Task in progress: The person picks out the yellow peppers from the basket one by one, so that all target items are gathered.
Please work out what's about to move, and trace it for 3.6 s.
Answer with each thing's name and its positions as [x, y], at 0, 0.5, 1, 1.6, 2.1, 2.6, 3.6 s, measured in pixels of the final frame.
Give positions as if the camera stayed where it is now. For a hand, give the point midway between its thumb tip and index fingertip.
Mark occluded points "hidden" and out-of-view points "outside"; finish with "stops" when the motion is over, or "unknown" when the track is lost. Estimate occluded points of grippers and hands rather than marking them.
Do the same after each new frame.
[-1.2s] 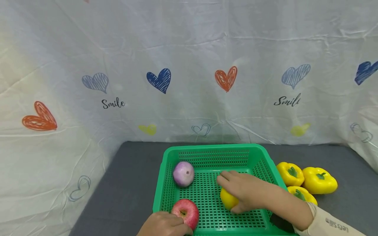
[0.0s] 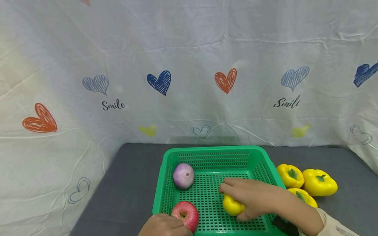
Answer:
yellow bell pepper: [236, 203] [246, 198] [263, 198] [284, 198] [307, 197] [321, 199] [347, 211]
right hand: [229, 208] [237, 204] [251, 207] [271, 208] [291, 205] [309, 196] [336, 211]

